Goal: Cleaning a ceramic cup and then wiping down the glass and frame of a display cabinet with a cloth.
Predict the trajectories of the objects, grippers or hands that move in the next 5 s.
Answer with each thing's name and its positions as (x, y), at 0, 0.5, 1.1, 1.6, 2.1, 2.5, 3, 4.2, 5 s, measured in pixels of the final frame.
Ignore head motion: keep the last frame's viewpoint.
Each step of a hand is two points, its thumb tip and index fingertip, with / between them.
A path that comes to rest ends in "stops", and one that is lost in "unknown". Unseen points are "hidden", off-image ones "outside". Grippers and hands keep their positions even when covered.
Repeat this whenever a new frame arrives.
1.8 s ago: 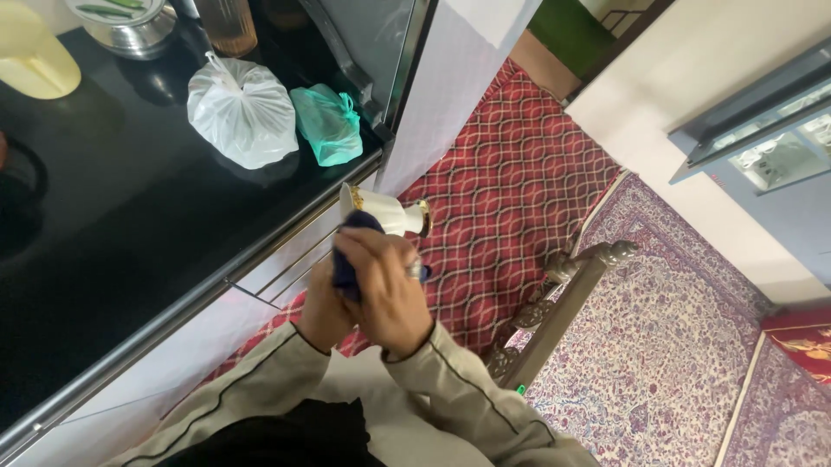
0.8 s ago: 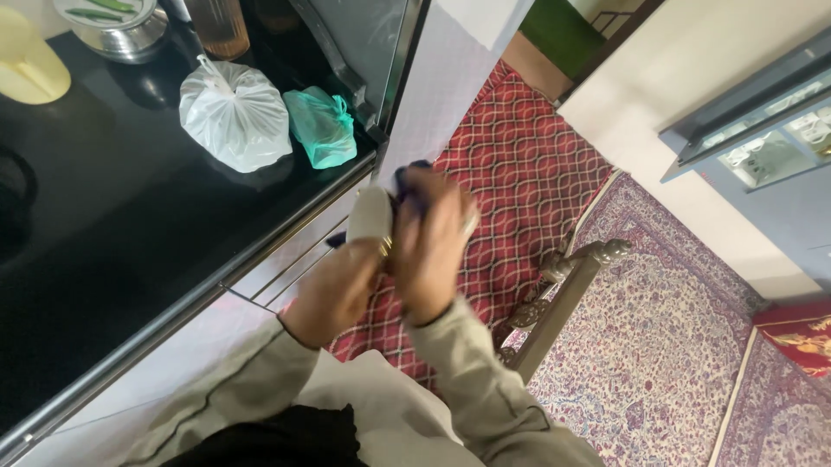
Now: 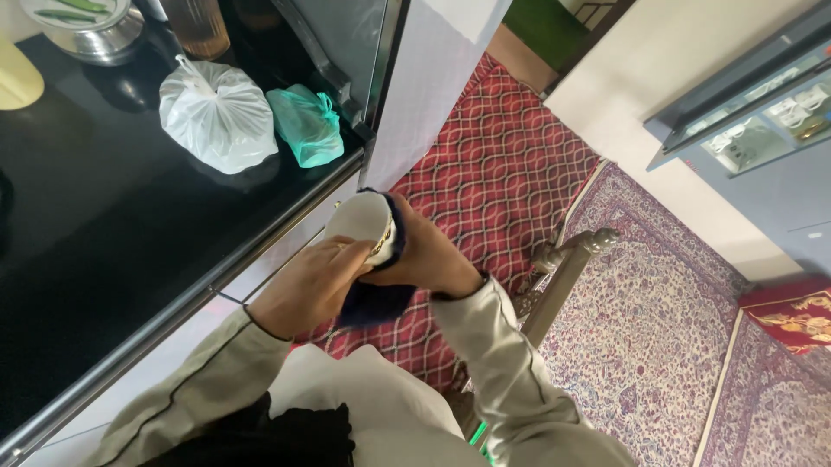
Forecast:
white ceramic cup with gold trim: (365, 231) (383, 231) (358, 228) (337, 190) (298, 191) (326, 193) (295, 196) (321, 210) (356, 264)
navy blue cloth: (382, 288) (390, 289) (376, 222) (321, 243) (318, 231) (277, 252) (326, 233) (353, 263) (362, 322)
left hand: (362, 265)/(382, 245) (373, 260)/(391, 258) (367, 269)/(373, 256) (334, 257)/(346, 233) (322, 239)/(323, 218) (316, 255)/(311, 226) (308, 243)/(306, 216) (276, 213)/(309, 208) (326, 283)/(351, 219)
right hand: (355, 280)/(370, 190) (381, 267)/(395, 205) (369, 259)/(358, 199) (313, 263)/(288, 242) (295, 259)/(283, 228) (275, 264)/(257, 241) (307, 253)/(298, 209) (360, 282)/(351, 254) (395, 232)/(371, 238)

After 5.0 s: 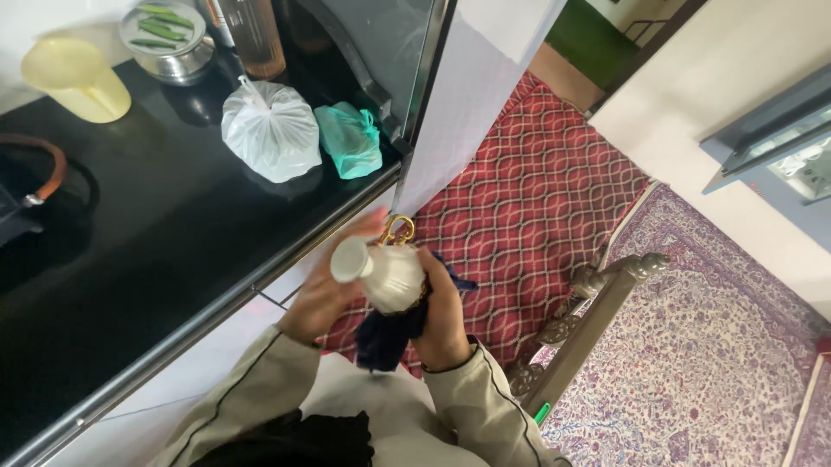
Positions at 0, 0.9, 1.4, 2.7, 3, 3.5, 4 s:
white ceramic cup with gold trim: (386, 274) (397, 271) (376, 271) (350, 262) (354, 272) (358, 257) (352, 240)
navy blue cloth: (388, 330) (418, 311) (354, 353) (427, 242) (403, 245) (370, 312) (361, 345)
left hand: (362, 286)/(385, 229) (376, 243)/(384, 202) (366, 245)/(384, 248) (332, 241)/(348, 235) (342, 245)/(358, 239) (342, 226)/(358, 230) (335, 205)/(366, 202)
right hand: (425, 245)/(401, 250) (433, 263)/(423, 250) (428, 258)/(391, 250) (474, 201)/(466, 208) (460, 215)/(445, 220) (362, 335)/(356, 274) (384, 333)/(379, 244)

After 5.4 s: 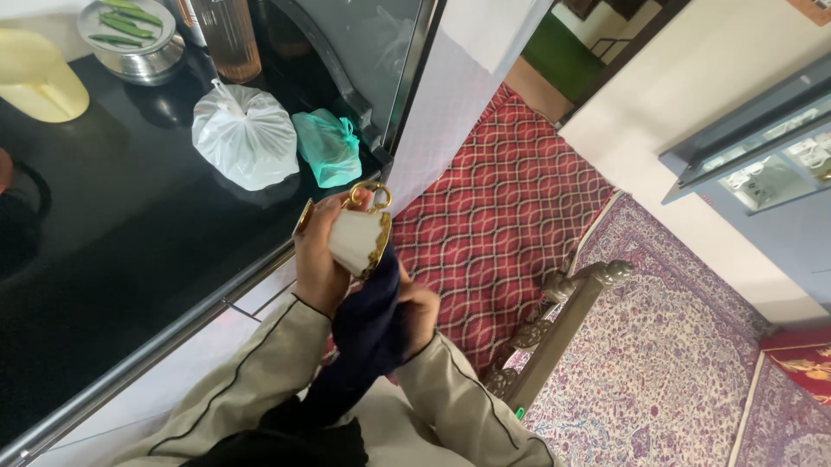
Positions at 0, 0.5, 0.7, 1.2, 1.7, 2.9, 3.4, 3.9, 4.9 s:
white ceramic cup with gold trim: (353, 236) (371, 253) (377, 269) (395, 258) (399, 265) (409, 248) (410, 240) (414, 272) (403, 258)
navy blue cloth: (364, 331) (381, 303) (373, 355) (389, 339) (440, 280) (423, 234) (410, 259) (355, 327) (391, 322)
left hand: (336, 198)/(353, 194) (358, 209)/(376, 214) (375, 218)/(390, 215) (357, 253)/(383, 213) (402, 226)/(410, 231) (423, 226)/(379, 247) (425, 227)/(395, 249) (410, 225)/(382, 250) (388, 226)/(388, 248)
right hand: (388, 306)/(379, 243) (339, 287)/(364, 248) (353, 321)/(362, 266) (434, 253)/(409, 242) (457, 232)/(451, 234) (378, 264)/(430, 227) (367, 266)/(413, 237) (385, 315)/(365, 278) (354, 285)/(370, 287)

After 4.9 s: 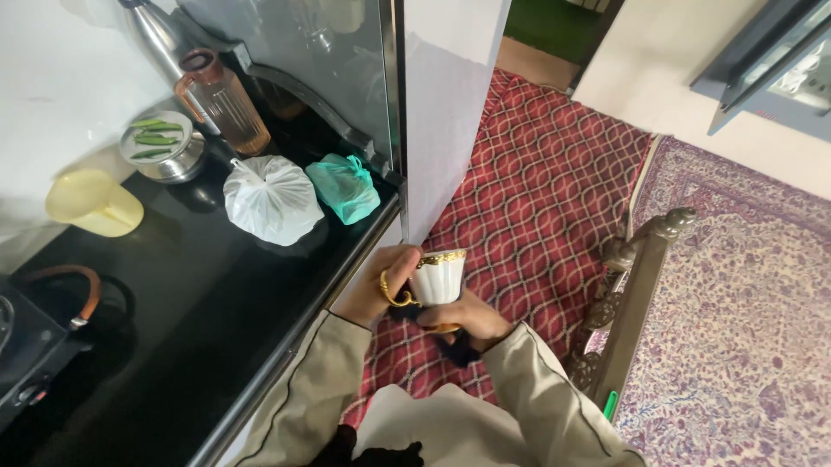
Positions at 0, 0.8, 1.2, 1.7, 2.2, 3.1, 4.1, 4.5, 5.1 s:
white ceramic cup with gold trim: (439, 279) (413, 301) (371, 282) (242, 364) (229, 412) (271, 351) (495, 147) (570, 47) outside
navy blue cloth: (448, 340) (432, 309) (376, 367) (407, 245) (340, 148) (384, 210) (595, 140) (616, 93) (660, 2)
left hand: (416, 256)/(424, 275) (411, 291)/(408, 297) (339, 268)/(363, 271) (193, 372)/(217, 350) (175, 430)/(202, 407) (226, 350)/(251, 339) (478, 136)/(473, 122) (557, 44)/(557, 39) outside
right hand: (404, 317)/(420, 314) (385, 344)/(410, 309) (396, 287)/(351, 345) (418, 183)/(398, 214) (347, 102)/(336, 129) (400, 209)/(389, 196) (627, 124)/(609, 129) (625, 71)/(632, 73) outside

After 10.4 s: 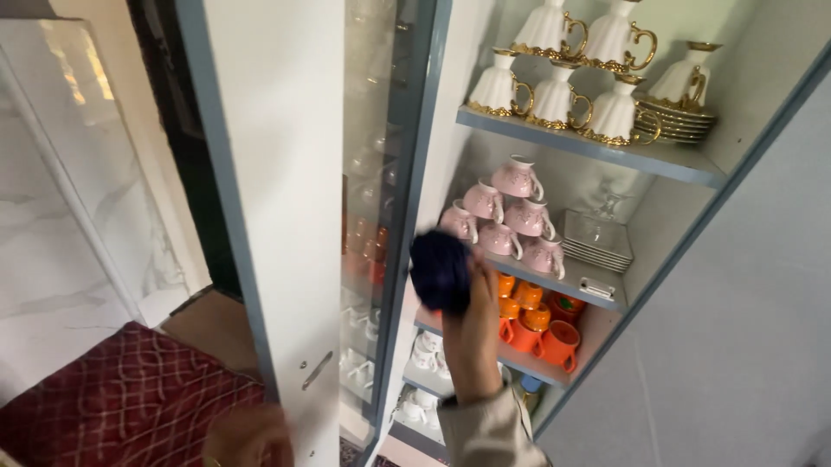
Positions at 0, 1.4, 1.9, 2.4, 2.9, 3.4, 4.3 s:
navy blue cloth: (440, 270) outside (417, 100) (366, 334) (234, 160) (290, 170) outside
right hand: (471, 271)/(462, 253) outside (401, 124)/(411, 104) (375, 302)/(373, 299) (235, 224)/(249, 131) (280, 237)/(285, 156) outside

